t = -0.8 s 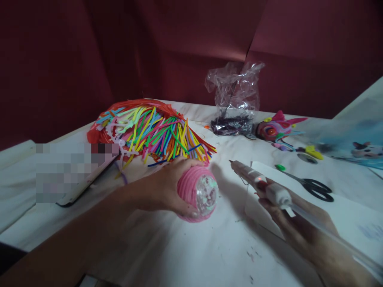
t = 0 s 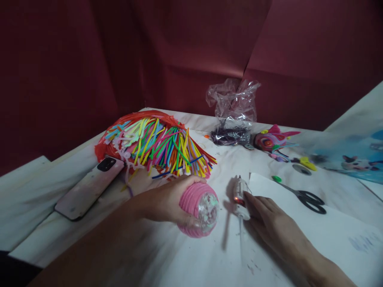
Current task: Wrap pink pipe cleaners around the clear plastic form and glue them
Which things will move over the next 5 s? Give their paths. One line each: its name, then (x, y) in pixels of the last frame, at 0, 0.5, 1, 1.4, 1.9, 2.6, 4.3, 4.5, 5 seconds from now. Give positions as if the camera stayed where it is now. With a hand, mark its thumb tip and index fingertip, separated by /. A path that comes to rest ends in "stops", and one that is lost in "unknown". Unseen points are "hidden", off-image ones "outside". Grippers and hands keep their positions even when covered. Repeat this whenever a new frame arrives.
clear plastic form wrapped in pink pipe cleaners: (198, 210) (195, 199) (195, 194) (190, 194) (183, 191) (177, 187) (165, 183) (163, 185) (171, 202)
left hand: (199, 231)/(207, 185) (199, 215)/(205, 178) (196, 210)/(206, 177) (191, 208)/(201, 178) (182, 208)/(196, 176) (175, 204)/(190, 176) (159, 201)/(177, 176) (158, 202)/(176, 179) (167, 224)/(183, 175)
right hand: (253, 209)/(246, 193) (244, 177)/(242, 177) (197, 152)/(195, 152) (169, 147)/(169, 148) (162, 150)/(164, 151) (140, 138)/(138, 138) (139, 125)/(140, 122) (135, 121)/(136, 120) unknown

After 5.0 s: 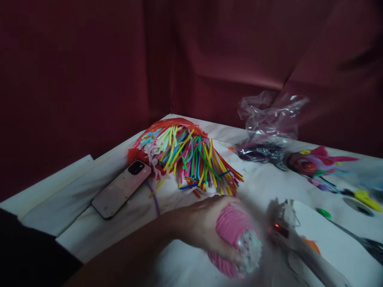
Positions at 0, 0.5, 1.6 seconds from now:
clear plastic form wrapped in pink pipe cleaners: (236, 241) outside (292, 254)
pink pipe cleaner: hidden outside (327, 264)
left hand: (242, 274)/(241, 207) outside/(300, 241) (299, 272)/(294, 231)

